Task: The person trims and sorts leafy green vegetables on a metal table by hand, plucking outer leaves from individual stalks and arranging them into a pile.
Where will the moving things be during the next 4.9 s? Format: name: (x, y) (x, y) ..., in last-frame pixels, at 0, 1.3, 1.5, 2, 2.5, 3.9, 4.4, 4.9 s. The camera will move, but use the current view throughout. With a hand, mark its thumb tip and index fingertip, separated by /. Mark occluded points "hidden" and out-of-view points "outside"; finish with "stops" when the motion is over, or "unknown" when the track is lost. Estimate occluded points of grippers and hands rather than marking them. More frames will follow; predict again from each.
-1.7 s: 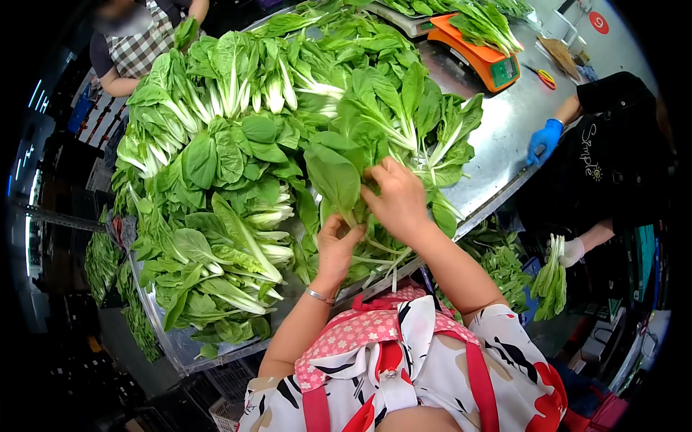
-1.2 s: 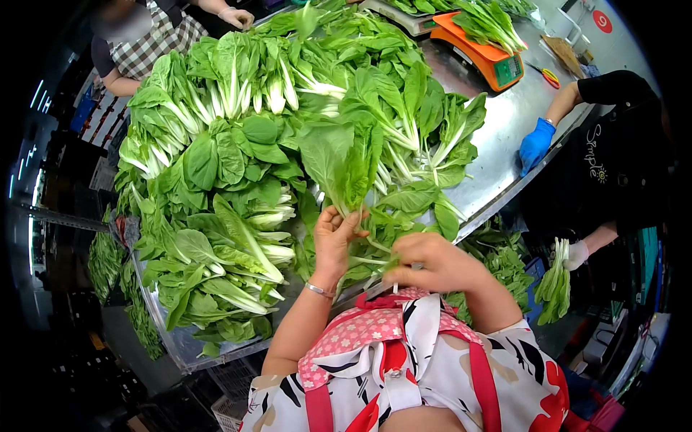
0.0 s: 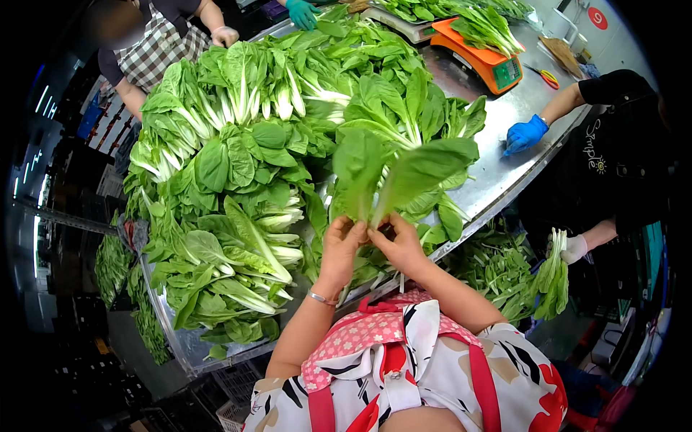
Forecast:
bunch of bok choy: (362, 178) (279, 208) (299, 221) (318, 218) (315, 218) (296, 223) (322, 219) (303, 209)
broad-leaved bok choy stalk: hidden (379, 113) (387, 126) (359, 167) (342, 179) hidden hidden hidden
long-leaved bok choy stalk: (412, 110) (412, 110) (412, 110) (412, 110) (412, 110) (417, 109) (338, 177) (305, 177)
left hand: (358, 223)/(361, 218) (326, 219)/(324, 208) (347, 212)/(345, 207) (381, 218)/(378, 201) (371, 220)/(370, 207) (353, 222)/(347, 216) (378, 227)/(376, 209) (357, 230)/(351, 216)
right hand: (370, 232)/(378, 229) (416, 150)/(414, 146) (408, 171)/(401, 173) (392, 220)/(389, 206) (380, 227)/(378, 216) (423, 165)/(417, 170) (397, 229)/(394, 226) (412, 174)/(414, 176)

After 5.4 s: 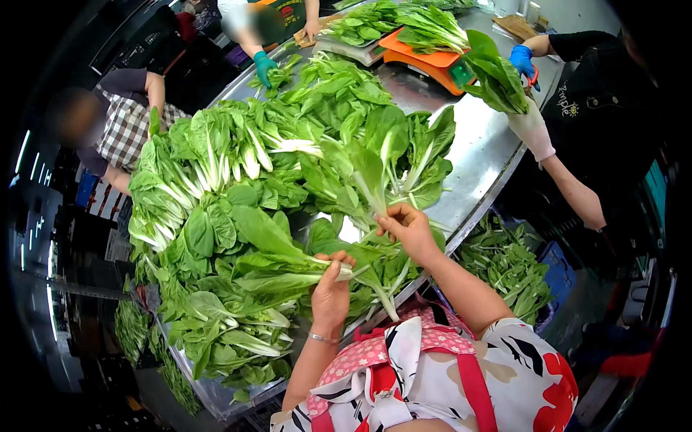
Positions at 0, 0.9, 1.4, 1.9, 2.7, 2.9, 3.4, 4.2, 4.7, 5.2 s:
bunch of bok choy: (281, 262) (285, 260) (264, 259) (273, 264) (270, 257) (263, 251) (278, 264) (274, 258) (295, 253) (287, 263)
white-stemmed bok choy stalk: (365, 184) (315, 218) (298, 232) (335, 219) (305, 244) (303, 245) hidden hidden hidden hidden
slender bok choy stalk: hidden hidden hidden hidden (326, 191) (326, 191) (326, 191) (359, 199) (353, 215) (302, 238)
left hand: (334, 265)/(326, 256) (343, 263)/(337, 252) (319, 269)/(308, 250) (323, 267)/(315, 261) (329, 266)/(325, 260) (318, 271)/(314, 258) (329, 272)/(326, 258) (320, 273)/(320, 255) (349, 263)/(336, 249) (335, 273)/(328, 260)
right hand: (380, 220)/(382, 218) (359, 259)/(355, 253) (339, 268)/(336, 257) (358, 254)/(347, 259) (359, 271)/(364, 262) (363, 295)/(370, 288) (342, 276)/(338, 270) (378, 221)/(369, 224) (367, 254)/(361, 245) (356, 266)/(349, 262)

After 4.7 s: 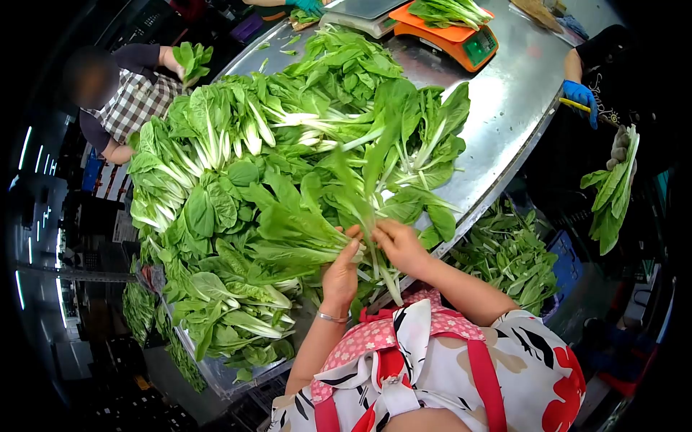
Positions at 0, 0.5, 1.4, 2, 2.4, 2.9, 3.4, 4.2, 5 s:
bunch of bok choy: (297, 232) (288, 243) (303, 228) (293, 230) (281, 217) (308, 213) (315, 217) (323, 207) (285, 181)
slender bok choy stalk: (359, 194) (304, 218) hidden hidden hidden hidden hidden hidden hidden
large bok choy head: (440, 130) (440, 130) (440, 130) (418, 133) (389, 160) (377, 172) (340, 184) (357, 186) (296, 153)
left hand: (354, 245)/(340, 229) (338, 255)/(332, 240) (354, 250)/(351, 238) (341, 250)/(343, 235) (339, 239)/(337, 226) (363, 227)/(356, 211) (355, 243)/(356, 229) (365, 226)/(357, 215) (332, 213)/(329, 201)
right hand: (373, 235)/(367, 226) (361, 248)/(354, 243) (409, 159)/(421, 166) (407, 175)/(408, 176) (395, 200)/(403, 206) (392, 210)/(389, 211) (380, 246)/(379, 236) (399, 219)/(396, 213) (383, 265)/(375, 259)

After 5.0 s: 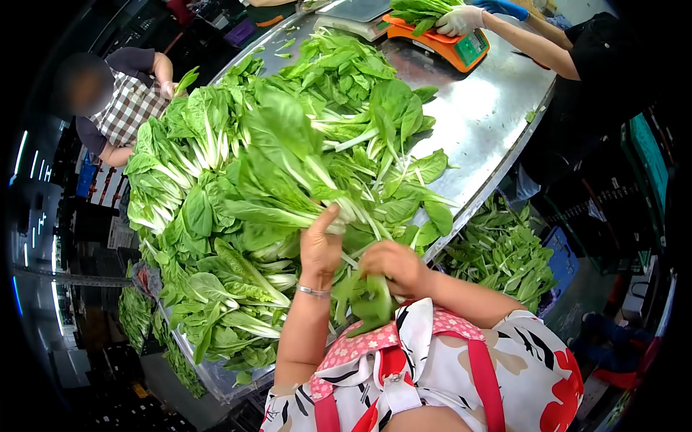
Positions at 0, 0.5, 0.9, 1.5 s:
bunch of bok choy: (287, 178) (282, 193) (273, 206) (296, 208)
large bok choy head: (297, 151) (295, 165) (291, 183) (307, 191)
left hand: (333, 210)/(329, 198) (332, 221)/(321, 207) (324, 237)/(316, 217) (349, 241)/(339, 224)
right hand: (383, 261)/(375, 255) (359, 231)/(362, 216) (379, 225)/(385, 205) (353, 233)/(362, 223)

